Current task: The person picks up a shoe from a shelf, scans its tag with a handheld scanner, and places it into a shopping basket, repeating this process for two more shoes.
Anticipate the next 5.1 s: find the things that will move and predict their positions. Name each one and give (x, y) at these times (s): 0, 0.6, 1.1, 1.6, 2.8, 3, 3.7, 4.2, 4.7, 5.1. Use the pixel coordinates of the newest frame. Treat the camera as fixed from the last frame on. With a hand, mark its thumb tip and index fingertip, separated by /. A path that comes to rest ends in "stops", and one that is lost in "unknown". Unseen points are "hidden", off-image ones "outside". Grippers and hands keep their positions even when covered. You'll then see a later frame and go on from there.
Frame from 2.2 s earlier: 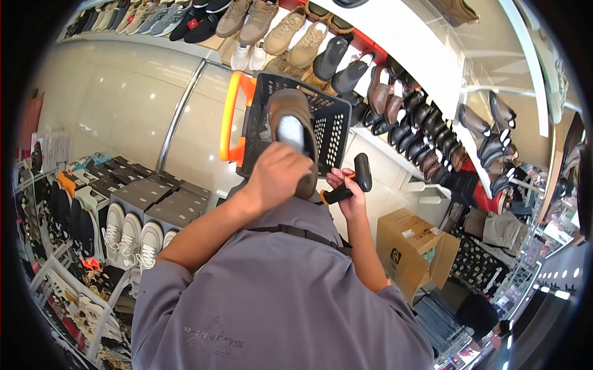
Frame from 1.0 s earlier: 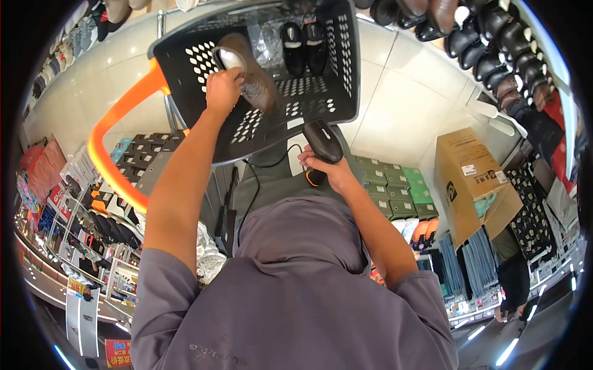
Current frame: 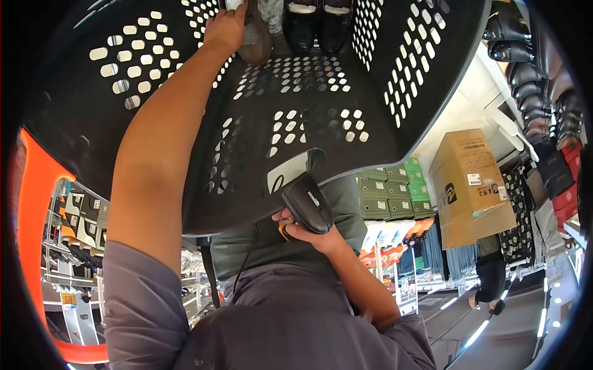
brown lace-up shoe: (254, 32) (244, 17) (222, 17) stops
black handheld barcode scanner: (305, 205) (306, 207) (308, 223) (301, 306) (387, 345) (431, 342) (504, 300) outside outside outside
left hand: (230, 31)/(241, 7) (237, 24)/(234, 14) (261, 74)/(257, 68) (200, 165)/(195, 150) unknown
right hand: (288, 229)/(285, 213) (283, 227)/(285, 206) (287, 240)/(286, 225) (283, 317)/(300, 300) (345, 349)/(383, 321) (384, 354)/(423, 321) (466, 327)/(479, 303) outside outside outside

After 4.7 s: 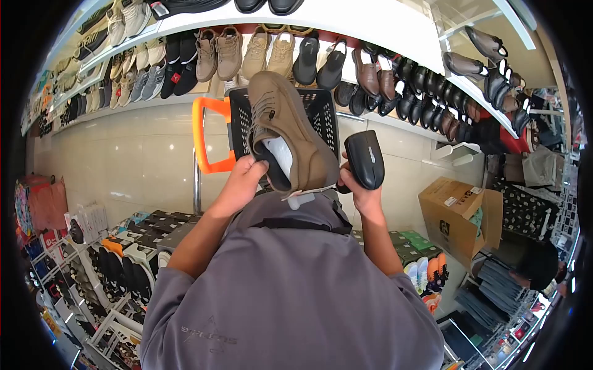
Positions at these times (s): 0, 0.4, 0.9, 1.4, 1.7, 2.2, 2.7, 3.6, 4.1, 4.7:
brown lace-up shoe with tag: (289, 137) (262, 138) (255, 143) (334, 156) (347, 145) (343, 130) (348, 139) (308, 147) (280, 127) (279, 128)
black handheld barcode scanner: (364, 161) (322, 223) (354, 185) (365, 157) (386, 149) (391, 145) (393, 158) (339, 210) (358, 163) (339, 165)
left hand: (266, 163)/(276, 170) (239, 166)/(245, 172) (241, 175)/(252, 179) (300, 204)/(299, 199) (297, 190)/(291, 181) (288, 188)/(282, 176) (291, 192)/(296, 175) (230, 151)/(262, 157) (241, 112)/(247, 111) (282, 124)/(279, 123)
right hand: (341, 174)/(345, 157) (321, 229)/(332, 219) (330, 200)/(338, 179) (366, 161)/(316, 153) (378, 154)/(344, 140) (360, 156)/(353, 130) (354, 171)/(366, 138) (290, 193)/(321, 153) (328, 172)/(341, 154) (332, 178)/(336, 167)

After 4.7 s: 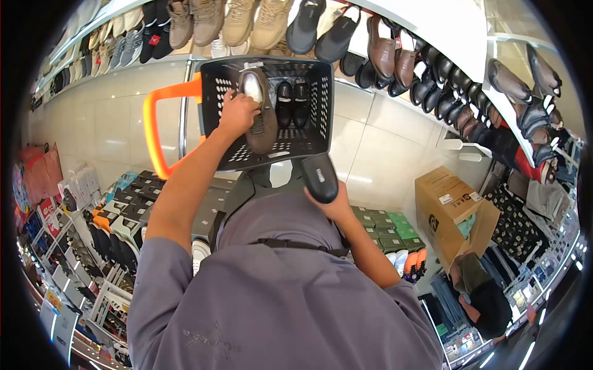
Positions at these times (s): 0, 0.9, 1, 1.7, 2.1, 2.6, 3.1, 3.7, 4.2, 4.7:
brown lace-up shoe with tag: (258, 111) (275, 111) (276, 111) (269, 108) stops
black handheld barcode scanner: (319, 179) (317, 180) (314, 177) (282, 183) (293, 169) (321, 183) (323, 175) (300, 175) (250, 178) (248, 154)
black shopping basket with orange handle: (267, 113) (267, 113) (267, 113) (267, 113) (267, 113) (260, 111) (264, 118) (244, 117) (216, 102) (208, 98)
left hand: (258, 113)/(255, 111) (269, 108)/(271, 105) (269, 106)/(271, 103) (260, 138)/(260, 133) (153, 132)/(136, 120) (165, 127)/(154, 117) (170, 145)/(158, 136) (145, 142)/(145, 143) (112, 124)/(112, 123) (101, 120)/(97, 120)
right hand: (307, 193)/(314, 179) (303, 188)/(309, 182) (301, 185)/(306, 177) (276, 192)/(282, 182) (284, 184)/(294, 175) (308, 191)/(315, 194) (312, 188)/(319, 184) (286, 185)/(291, 185) (238, 192)/(248, 188) (240, 168)/(250, 164)

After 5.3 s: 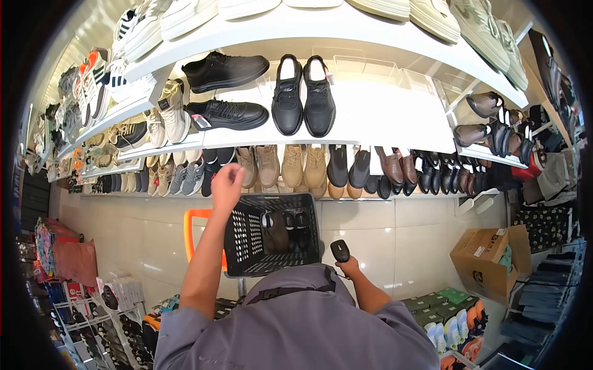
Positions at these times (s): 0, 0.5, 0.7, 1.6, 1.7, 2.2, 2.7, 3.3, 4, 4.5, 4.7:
black lace-up shoe with tag: (319, 97) (320, 98) (319, 98) (276, 217) (268, 227) (265, 245) (259, 252) (220, 248) (223, 247) (248, 245) (257, 250)
black handheld barcode scanner: (340, 253) (350, 247) (345, 245) (321, 240) (317, 239) (300, 255) (284, 271) (242, 260) (248, 257) (277, 256) (285, 260)
left hand: (242, 170)/(238, 170) (314, 72)/(318, 98) (312, 82)/(318, 98) (242, 240)/(247, 251) (230, 249)/(235, 261) (203, 272)/(207, 285) (191, 277)/(197, 253) (202, 278)/(200, 256) (199, 278)/(199, 251) (214, 275)/(206, 260) (222, 280)/(214, 266)
right hand: (335, 264)/(340, 259) (344, 257)/(349, 254) (340, 256)/(345, 252) (308, 255)/(311, 240) (298, 252)/(300, 235) (276, 266)/(269, 249) (273, 283)/(267, 256) (230, 283)/(240, 251) (238, 280)/(244, 249) (269, 272)/(262, 251) (278, 275)/(270, 255)

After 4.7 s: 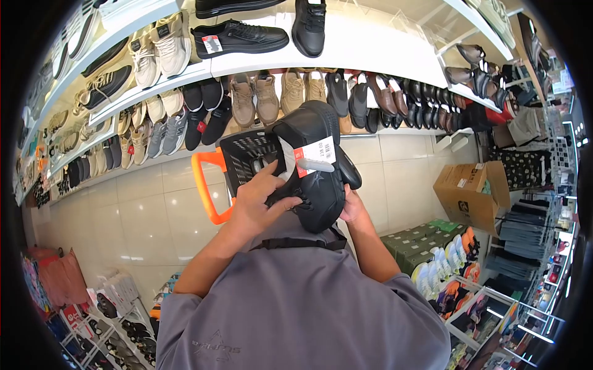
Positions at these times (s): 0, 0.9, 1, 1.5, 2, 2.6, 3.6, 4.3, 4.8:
brown lace-up shoe with tag: (276, 173) (276, 173) (276, 173) (276, 173) (276, 173) (276, 173) (276, 173) (282, 185) (285, 175)
black lace-up shoe with tag: (311, 166) (315, 166) (322, 161) (369, 36) (345, 20) (339, 23) stops
black handheld barcode scanner: (348, 170) (349, 170) (355, 169) (383, 133) (384, 144) (377, 154) (308, 221) (315, 222) (324, 208)
left hand: (297, 201)/(284, 185) (319, 187)/(311, 158) (330, 182)/(331, 149) (382, 45)/(380, 34) (358, 18)/(353, 9) (341, 44)/(330, 39) (272, 185)/(270, 189) (269, 180)/(275, 185) (284, 183)/(284, 190)
right hand: (347, 187)/(324, 171) (339, 186)/(326, 173) (345, 181)/(331, 171) (379, 136)/(369, 128) (380, 147)/(373, 142) (371, 158)/(367, 154) (317, 224)/(312, 217) (323, 220)/(316, 215) (329, 215)/(326, 208)

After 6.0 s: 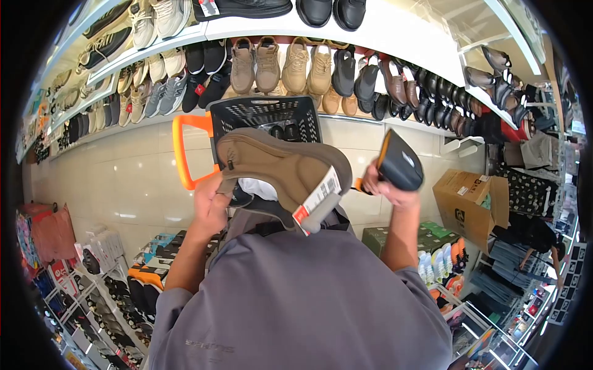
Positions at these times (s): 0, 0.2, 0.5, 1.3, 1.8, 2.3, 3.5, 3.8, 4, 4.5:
brown lace-up shoe with tag: (283, 176) (271, 169) (281, 164) (390, 114) (407, 87) (427, 57) hidden hidden hidden outside
black handheld barcode scanner: (397, 164) (376, 191) (381, 146) hidden hidden (409, 89) (425, 109) (416, 110) (410, 113) (386, 113)
left hand: (230, 193)/(240, 176) (217, 186)/(226, 179) (237, 179)/(244, 185) (400, 135)/(404, 118) (429, 104)/(452, 77) (445, 68)/(454, 48) outside outside (398, 36)/(397, 31) (284, 173)/(286, 177)
right hand: (384, 191)/(371, 171) (376, 217)/(373, 193) (362, 160)/(362, 139) (412, 95)/(395, 88) (426, 77)/(410, 70) (414, 73)/(405, 67) (423, 109)/(418, 107) (414, 111)/(408, 108) (406, 113)/(402, 112) (380, 117)/(379, 116)

